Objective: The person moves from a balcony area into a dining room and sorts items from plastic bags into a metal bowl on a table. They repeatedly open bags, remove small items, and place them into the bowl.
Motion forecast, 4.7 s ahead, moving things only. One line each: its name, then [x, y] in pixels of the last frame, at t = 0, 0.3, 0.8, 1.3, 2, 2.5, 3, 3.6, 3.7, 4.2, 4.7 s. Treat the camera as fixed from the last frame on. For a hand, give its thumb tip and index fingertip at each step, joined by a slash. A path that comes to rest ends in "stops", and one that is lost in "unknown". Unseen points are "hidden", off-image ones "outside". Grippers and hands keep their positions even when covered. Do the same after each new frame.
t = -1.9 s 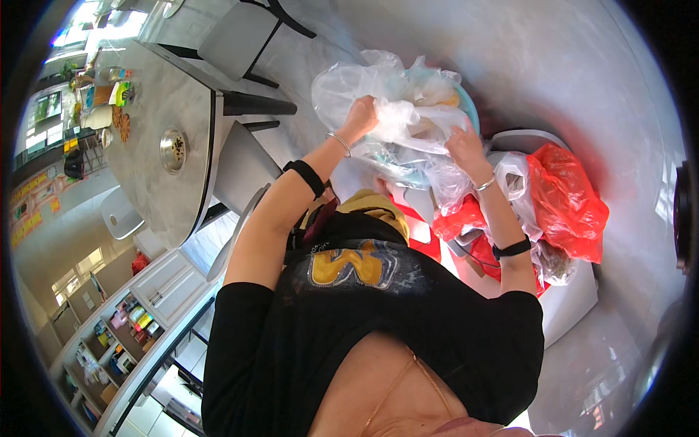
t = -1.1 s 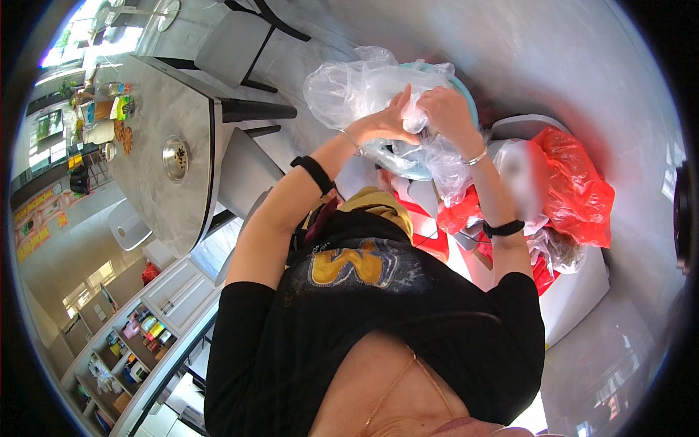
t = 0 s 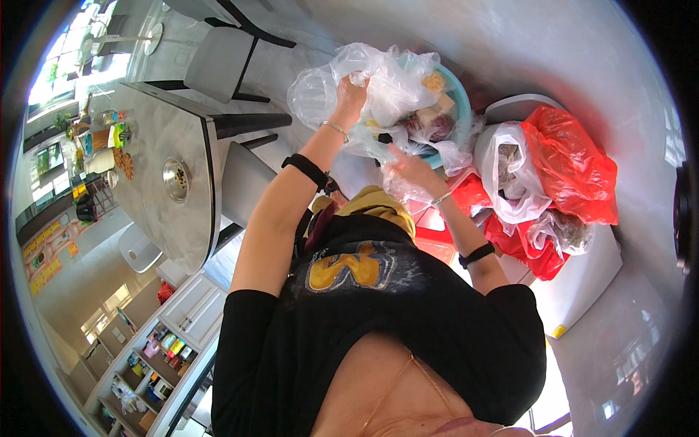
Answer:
large translucent white plastic bag of dried red fruit: [391, 87] [389, 88] [392, 89] [388, 92] [381, 86] [382, 88] [380, 91] [380, 93] [379, 94] [383, 97] [404, 122]
small clear plastic bag of black dried food: [404, 169] [408, 164] [390, 150] [410, 140] [408, 145] [415, 147] [416, 145] [416, 145] [416, 145] [416, 145] hidden
left hand: [370, 78]/[360, 74] [364, 82]/[357, 80] [375, 89]/[367, 85] [391, 124]/[388, 96] [356, 85]/[356, 81] [358, 87]/[357, 80] [360, 100]/[357, 92] [361, 103]/[358, 96] [356, 103]/[354, 97] [383, 114]/[373, 114] [405, 148]/[414, 141]
right hand: [397, 159]/[395, 151] [424, 151]/[425, 148] [411, 148]/[412, 146] [397, 112]/[396, 113] [388, 181]/[391, 184] [422, 167]/[424, 170] [445, 134]/[447, 129] [450, 151]/[452, 150] [453, 136]/[454, 138] [460, 134]/[462, 128] [464, 132]/[466, 128]

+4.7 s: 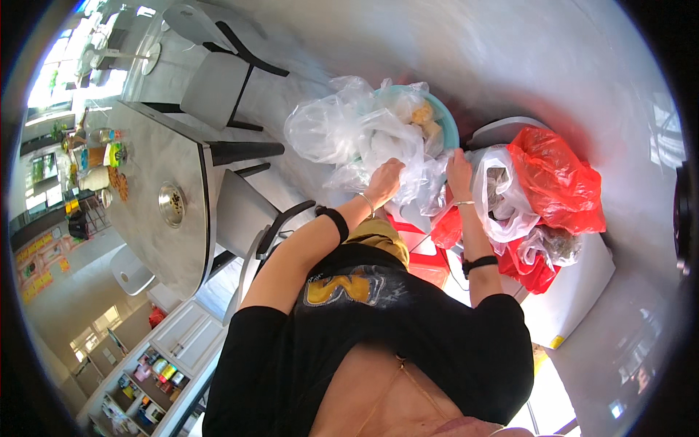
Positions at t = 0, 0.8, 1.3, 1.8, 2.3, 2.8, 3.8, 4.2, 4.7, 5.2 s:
large translucent white plastic bag of dried red fruit: [395, 151] [393, 166] [389, 157] [392, 160] [385, 159] [404, 151] [405, 156] [386, 171] [374, 162] [374, 162]
left hand: [397, 176]/[405, 169] [365, 194]/[364, 159] [384, 164]/[377, 147] [368, 146]/[366, 146] [346, 125]/[356, 129] [384, 137]/[391, 145] [385, 129]/[395, 140] [357, 123]/[363, 130] [246, 200]/[254, 199] [220, 288]/[222, 281]
right hand: [452, 158]/[454, 154] [419, 154]/[410, 141] [418, 132]/[406, 134] [425, 145]/[427, 130] [397, 158]/[402, 134] [387, 140]/[380, 134] [405, 140]/[402, 138] [401, 135]/[406, 140] [214, 182]/[217, 190] [175, 184]/[178, 187]

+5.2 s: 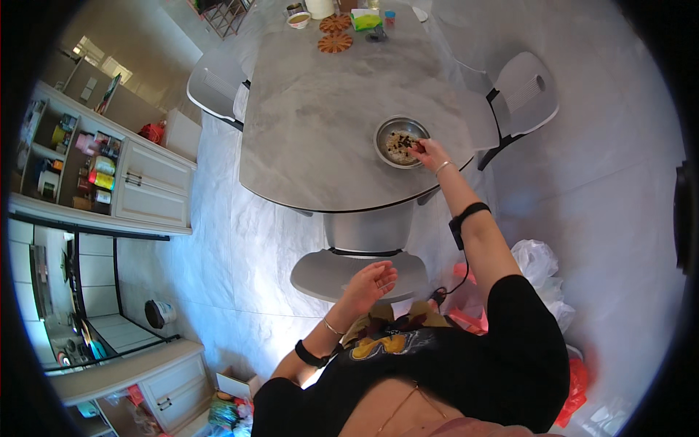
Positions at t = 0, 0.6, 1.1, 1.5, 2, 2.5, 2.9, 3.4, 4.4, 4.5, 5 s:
large translucent white plastic bag of dried red fruit: [552, 304] [552, 304] [552, 304] [548, 314] [532, 296] [544, 298] [537, 298] stops
clear plastic bag of red beans: hidden hidden hidden [550, 347] [524, 347] [565, 349] [583, 366] [568, 301] [301, 158] [298, 155] [308, 153]
left hand: [381, 267]/[389, 264] [392, 261]/[399, 257] [466, 276]/[468, 274] [519, 340]/[539, 344] [517, 303]/[523, 303] [520, 335]/[534, 328] [571, 346]/[574, 343] [556, 249]/[548, 262] [303, 161]/[306, 160] [310, 157]/[312, 153] [307, 156]/[310, 153]
right hand: [418, 135]/[416, 140] [427, 161]/[422, 158] [481, 336]/[481, 337] [507, 317]/[518, 309] [503, 347]/[504, 344] [549, 342]/[546, 344] [592, 366]/[593, 357] [560, 247]/[559, 229] [339, 154]/[338, 155] [331, 155]/[332, 156] [346, 150]/[350, 148]

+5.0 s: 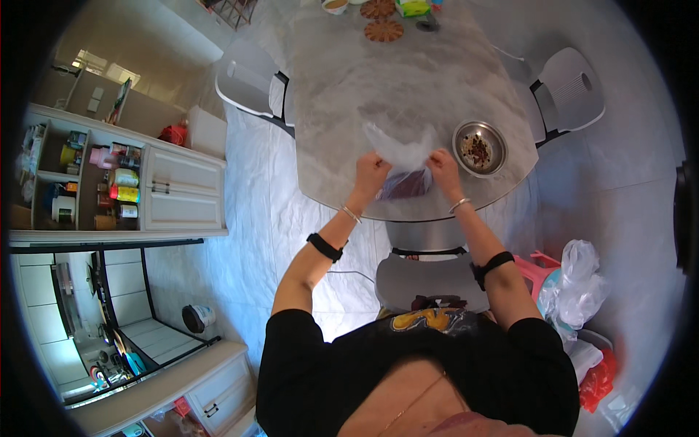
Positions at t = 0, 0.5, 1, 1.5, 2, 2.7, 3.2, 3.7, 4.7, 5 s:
clear plastic bag of red beans: [404, 169] [405, 178] [403, 179] [397, 178] [378, 169] [409, 177] [400, 175] stops
nearly empty clear plastic bag: hidden hidden hidden hidden hidden hidden [580, 322] [610, 308] [596, 266] [545, 233]
left hand: [388, 166]/[390, 162] [399, 163]/[412, 171] [367, 141]/[370, 145] [386, 141]/[392, 149] [367, 133]/[367, 126] [514, 250]/[508, 229] [583, 316]/[577, 309] [589, 324]/[601, 300] [553, 326]/[563, 276] [491, 310]/[499, 288]
right hand: [427, 157]/[430, 155] [412, 162]/[413, 168] [450, 190]/[443, 193] [413, 183]/[415, 164] [403, 191]/[401, 180] [564, 307]/[575, 301] [574, 333]/[573, 335] [611, 338]/[612, 336] [593, 291]/[588, 270] [566, 216]/[562, 193]

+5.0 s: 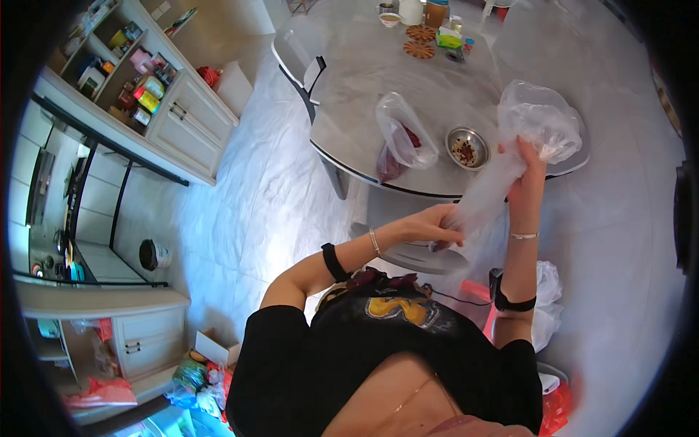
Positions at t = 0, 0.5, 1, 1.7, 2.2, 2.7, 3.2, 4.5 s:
nearly empty clear plastic bag: [508, 164] [428, 154] [407, 157] [403, 141] [397, 116] [405, 107] [413, 94] [371, 92]
left hand: [459, 240]/[467, 227] [398, 159]/[394, 162] [395, 154]/[398, 159] [395, 146]/[403, 149] [398, 118]/[404, 120] [407, 121]/[407, 107] [395, 106]/[396, 107] [382, 95]/[388, 97]
right hand: [523, 144]/[520, 133] [453, 133]/[451, 136] [404, 149]/[402, 147] [412, 128]/[407, 122] [412, 113]/[412, 109] [416, 87]/[416, 87] [442, 70]/[438, 72] [442, 98]/[440, 89]

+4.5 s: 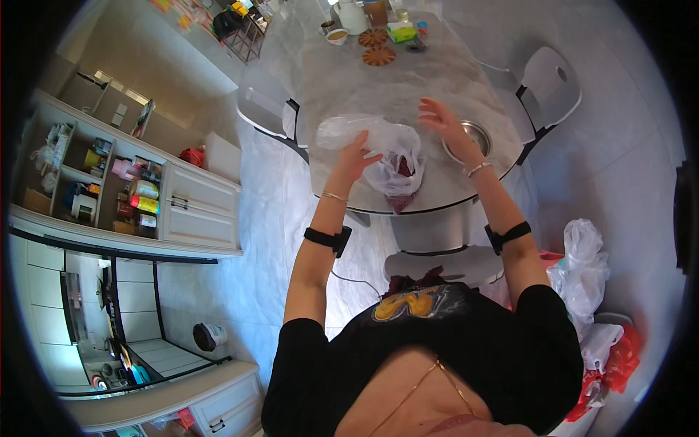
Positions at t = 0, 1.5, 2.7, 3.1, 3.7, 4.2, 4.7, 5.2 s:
clear plastic bag of red beans: [401, 172] [401, 172] [401, 172] [401, 172] [399, 179] [597, 296] [632, 316] [625, 313]
nearly empty clear plastic bag: [352, 133] [424, 137] [419, 105] [339, 125] [389, 202] [389, 180] [496, 303] [584, 303]
left hand: [363, 133]/[369, 130] [380, 139]/[381, 133] [371, 122]/[373, 119] [320, 135]/[317, 119] [384, 190]/[386, 167] [350, 123]/[375, 146] [527, 242]/[516, 244] [594, 279]/[590, 272]
right hand: [424, 115]/[418, 105] [425, 122]/[418, 116] [418, 111]/[414, 108] [411, 137]/[414, 121] [389, 149]/[389, 151] [552, 152]/[543, 141] [652, 307]/[650, 300] [633, 315]/[630, 313]

